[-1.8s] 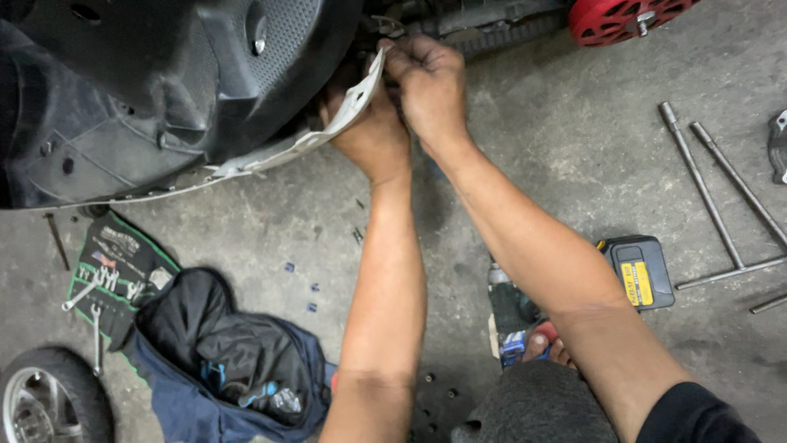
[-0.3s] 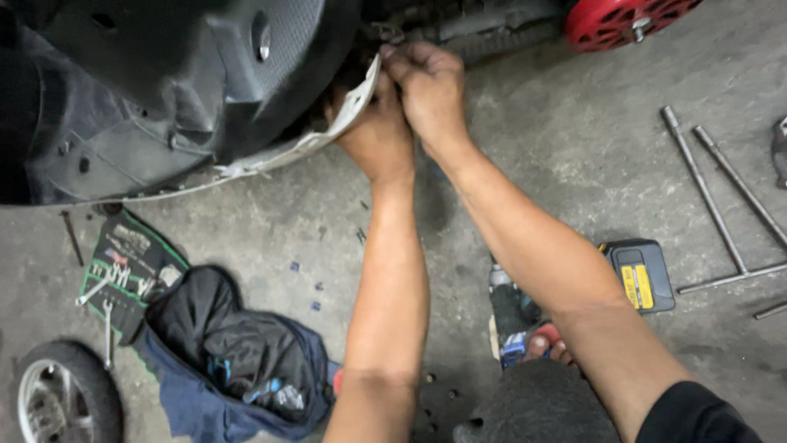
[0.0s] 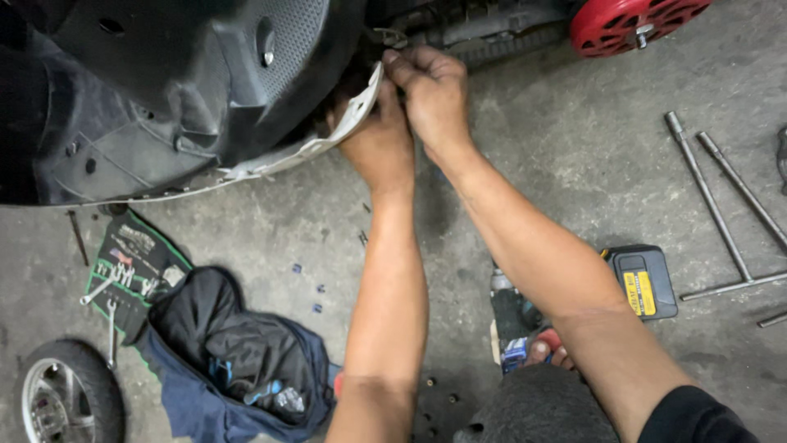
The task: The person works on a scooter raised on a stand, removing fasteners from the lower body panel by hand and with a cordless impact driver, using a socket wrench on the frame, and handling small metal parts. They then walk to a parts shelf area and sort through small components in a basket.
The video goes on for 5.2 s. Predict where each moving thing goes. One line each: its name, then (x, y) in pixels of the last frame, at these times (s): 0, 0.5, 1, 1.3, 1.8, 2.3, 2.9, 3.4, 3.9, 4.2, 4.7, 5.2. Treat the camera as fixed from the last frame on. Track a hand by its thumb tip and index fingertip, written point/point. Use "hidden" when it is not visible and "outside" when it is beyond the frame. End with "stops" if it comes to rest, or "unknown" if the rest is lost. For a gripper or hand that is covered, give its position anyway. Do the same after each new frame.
cordless impact driver: (580, 297) (580, 297) (580, 297) (580, 297) (580, 297) (580, 297) (537, 332) (523, 280) stops
large black socket: hidden hidden hidden hidden hidden (430, 252) (401, 256) (381, 259) (347, 267) (322, 274) (268, 287) outside
small dark impact socket: hidden hidden hidden hidden (499, 255) (499, 255) (453, 305) (386, 307) (323, 309) (286, 311) (106, 419) outside
left hand: (382, 77)/(366, 71) (377, 71)/(367, 73) (376, 71)/(374, 80) (374, 87)/(368, 83) (368, 71)/(360, 73) (443, 253)/(432, 241) (455, 325)/(457, 293) (388, 279)/(383, 274) (219, 321)/(209, 320) (308, 361)/(303, 355) (273, 290)/(284, 278) outside
right hand: (391, 55)/(385, 69) (391, 55)/(384, 69) (390, 57)/(383, 71) (398, 61)/(383, 63) (400, 74)/(388, 48) (554, 308)/(538, 261) (555, 347)/(522, 308) (501, 243)/(465, 209) (232, 324)/(207, 306) (299, 326)/(292, 296) (254, 317)/(265, 304) outside

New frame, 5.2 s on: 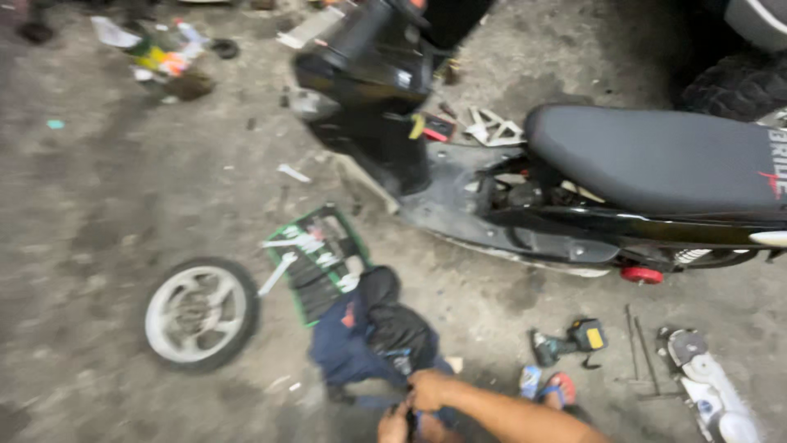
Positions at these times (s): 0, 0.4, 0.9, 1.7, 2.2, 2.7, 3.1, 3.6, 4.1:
large black socket: (379, 328) (265, 369) (233, 211) (194, 20) (312, 6) outside outside (473, 62) hidden
small dark impact socket: (374, 336) (302, 355) (264, 184) outside (343, 10) (397, 26) (410, 21) (480, 96) (531, 140)
left hand: (408, 390)/(398, 398) (285, 361)/(288, 359) (191, 218)/(196, 213) (209, 18)/(209, 32) (321, 6)/(321, 15) (400, 3)/(399, 10) outside (473, 62)/(469, 67) (524, 139)/(521, 144)
right hand: (406, 402)/(407, 380) (299, 368)/(302, 349) (185, 213)/(198, 203) outside (351, 15)/(352, 29) (401, 36)/(401, 48) (413, 30)/(411, 42) (478, 101)/(477, 111) (521, 143)/(529, 147)

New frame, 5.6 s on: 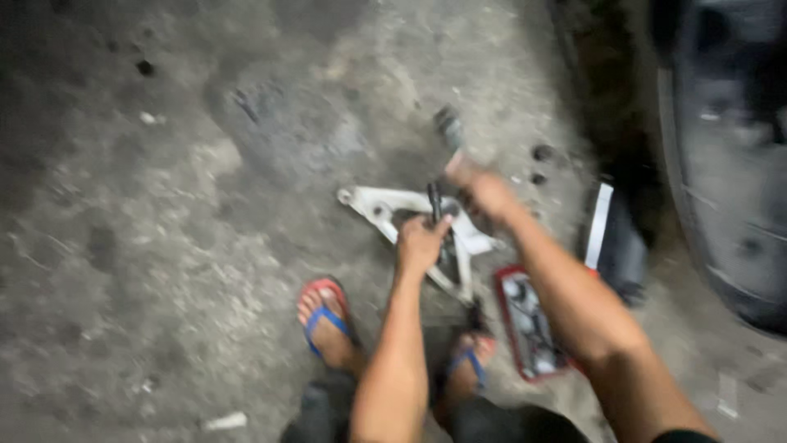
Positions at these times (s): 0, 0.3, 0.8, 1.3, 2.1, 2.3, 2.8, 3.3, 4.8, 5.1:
ratchet wrench: (460, 154) (477, 225) (589, 357) hidden hidden hidden hidden hidden hidden hidden
black socket extension bar: (435, 207) (447, 246) (477, 351) hidden hidden hidden hidden hidden hidden hidden
left hand: (455, 219)/(445, 226) (502, 300)/(494, 296) (463, 321)/(483, 335) unknown
right hand: (437, 160)/(447, 162) (465, 227)/(489, 232) (603, 337)/(583, 341) unknown

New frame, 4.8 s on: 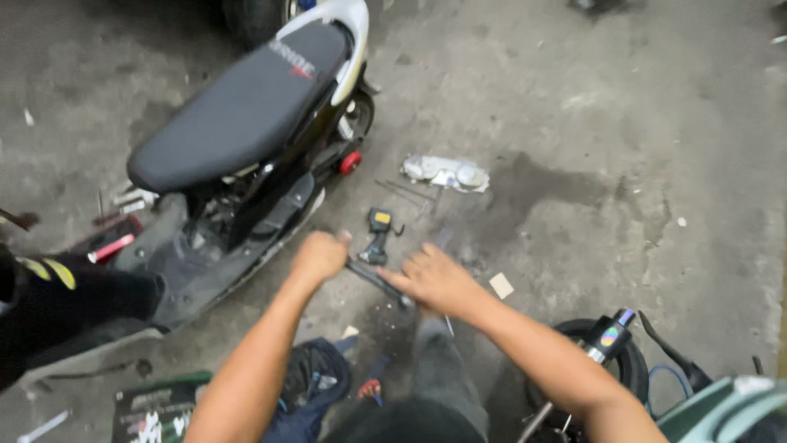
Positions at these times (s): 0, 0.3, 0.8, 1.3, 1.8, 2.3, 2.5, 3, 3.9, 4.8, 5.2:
white scooter side panel: (293, 230) (293, 230) (293, 230) (299, 233) (300, 249) (301, 245) stops
ratchet wrench: (403, 295) (402, 233) (386, 222) (356, 214) (348, 214) (343, 214) (343, 214) (340, 216) (346, 209) stops
black socket extension bar: (373, 277) (383, 223) (370, 211) (343, 191) (326, 207) (323, 205) (320, 208) (316, 211) (311, 214) stops
large black socket: hidden hidden (354, 200) (331, 179) (310, 198) (306, 197) (304, 200) (302, 202) (300, 203) hidden hidden
left hand: (350, 227)/(338, 245) (341, 182)/(342, 206) (329, 211)/(322, 213) (338, 219)/(329, 221) (323, 213)/(331, 218) (300, 209)/(302, 206) (301, 206)/(304, 204) (299, 206)/(304, 203) (298, 201)/(298, 197) stops
right hand: (412, 302)/(381, 268) (396, 252)/(383, 216) (375, 230)/(373, 217) (347, 207)/(348, 202) (340, 224)/(332, 204) (334, 224)/(327, 204) (333, 227)/(326, 206) (327, 229)/(319, 209) (324, 228)/(323, 219) (322, 234)/(321, 223) (320, 235)/(321, 225)

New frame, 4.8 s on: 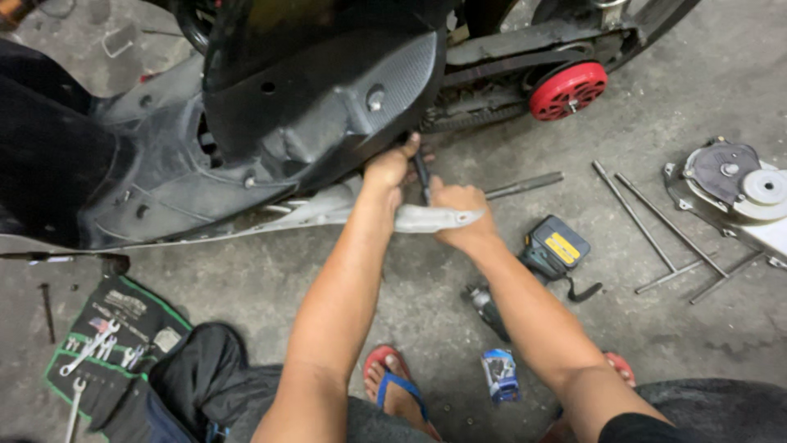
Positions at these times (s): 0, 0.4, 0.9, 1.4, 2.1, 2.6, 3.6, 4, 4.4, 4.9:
ratchet wrench: (497, 193) (496, 192) (435, 203) (481, 205) (427, 213) (473, 211) (474, 208) (480, 202) (440, 210) (438, 209)
black socket extension bar: (421, 169) (419, 171) (418, 170) (416, 170) (411, 177) (411, 189) (421, 182) stops
left hand: (419, 130)/(423, 131) (419, 130)/(419, 131) (420, 129)/(419, 130) (400, 116)/(388, 116) (389, 112)/(386, 113) (391, 120)/(388, 122) (397, 111)/(395, 111) stops
right hand: (429, 216)/(438, 197) (426, 217)/(436, 199) (414, 220)/(425, 197) (423, 216)/(436, 199) (403, 231)/(419, 195) (413, 229)/(424, 209) (424, 222)/(431, 203) (435, 216)/(439, 200) (421, 214)/(422, 196) (421, 211)/(417, 195)

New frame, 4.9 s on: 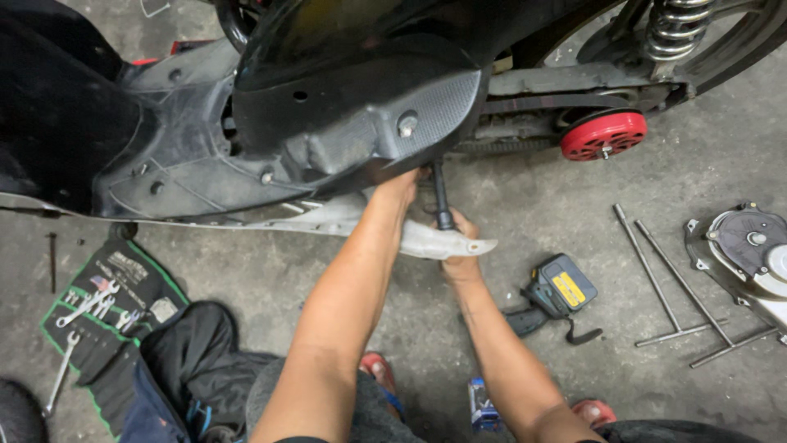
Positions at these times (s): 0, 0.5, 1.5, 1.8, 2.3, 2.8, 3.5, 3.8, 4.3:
ratchet wrench: (450, 229) (455, 232) (479, 278) stops
black socket extension bar: (440, 194) (442, 192) (423, 258) stops
left hand: (429, 125)/(429, 123) (429, 124)/(430, 121) (457, 344)/(449, 314) (432, 311)/(418, 283) (449, 336)/(441, 313) (466, 369)/(458, 340) (449, 368)/(442, 335) (435, 365)/(427, 331) (430, 360)/(418, 330)
right hand: (433, 229)/(431, 211) (437, 248)/(445, 219) outside outside outside (381, 214)/(382, 219) (372, 213)/(371, 197) (346, 204)/(350, 199) (338, 199)/(341, 199)

